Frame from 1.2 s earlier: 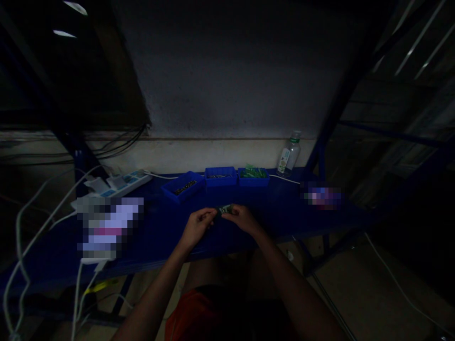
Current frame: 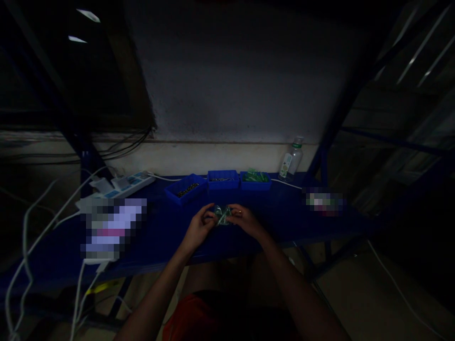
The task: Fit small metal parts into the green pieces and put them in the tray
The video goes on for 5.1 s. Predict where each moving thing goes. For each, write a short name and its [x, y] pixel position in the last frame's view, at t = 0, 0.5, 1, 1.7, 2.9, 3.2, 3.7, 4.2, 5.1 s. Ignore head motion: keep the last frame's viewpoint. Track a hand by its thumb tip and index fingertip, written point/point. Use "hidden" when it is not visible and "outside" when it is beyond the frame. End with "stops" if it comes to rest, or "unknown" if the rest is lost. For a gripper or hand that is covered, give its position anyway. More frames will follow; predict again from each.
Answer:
blue tray of dark metal parts: [186, 189] [186, 189] [186, 189] [189, 187] [188, 205] [188, 206] [187, 213] [213, 212] [223, 208]
blue tray of silver metal parts: [223, 180] [223, 180] [223, 180] [222, 179] [228, 200] [228, 200] [226, 192] [235, 185] [235, 185]
left hand: [218, 220]/[216, 207] [217, 221]/[220, 216] [215, 216]/[218, 212] [194, 194]/[191, 191] [181, 215]/[181, 206] [169, 207]/[163, 205] [170, 219]/[167, 226] [199, 221]/[193, 226] [205, 216]/[204, 212]
right hand: [228, 219]/[226, 210] [257, 181]/[254, 177] unknown

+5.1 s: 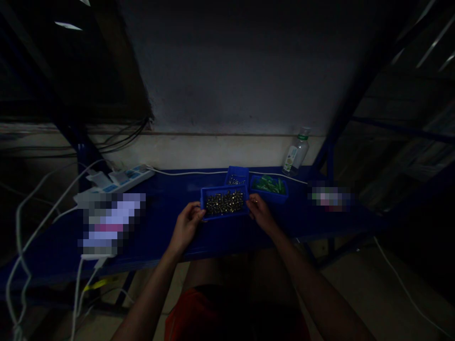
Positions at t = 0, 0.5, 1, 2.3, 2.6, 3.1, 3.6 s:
blue tray of dark metal parts: [224, 203] [226, 203] [225, 204] [219, 208] [210, 206] [199, 194] [197, 185]
blue tray of silver metal parts: [237, 179] [237, 179] [237, 179] [237, 179] [237, 179] [233, 179] [231, 186]
left hand: [206, 211]/[205, 206] [206, 212]/[206, 208] [206, 213]/[205, 210] [200, 210]/[197, 216] [189, 208]/[188, 214] [182, 195]/[182, 202] [203, 204]/[207, 214]
right hand: [249, 201]/[248, 203] [251, 201]/[249, 202] [249, 202]/[248, 204] [242, 201]/[240, 200] [243, 190]/[241, 189] [241, 187]/[239, 185] [235, 206]/[232, 204]

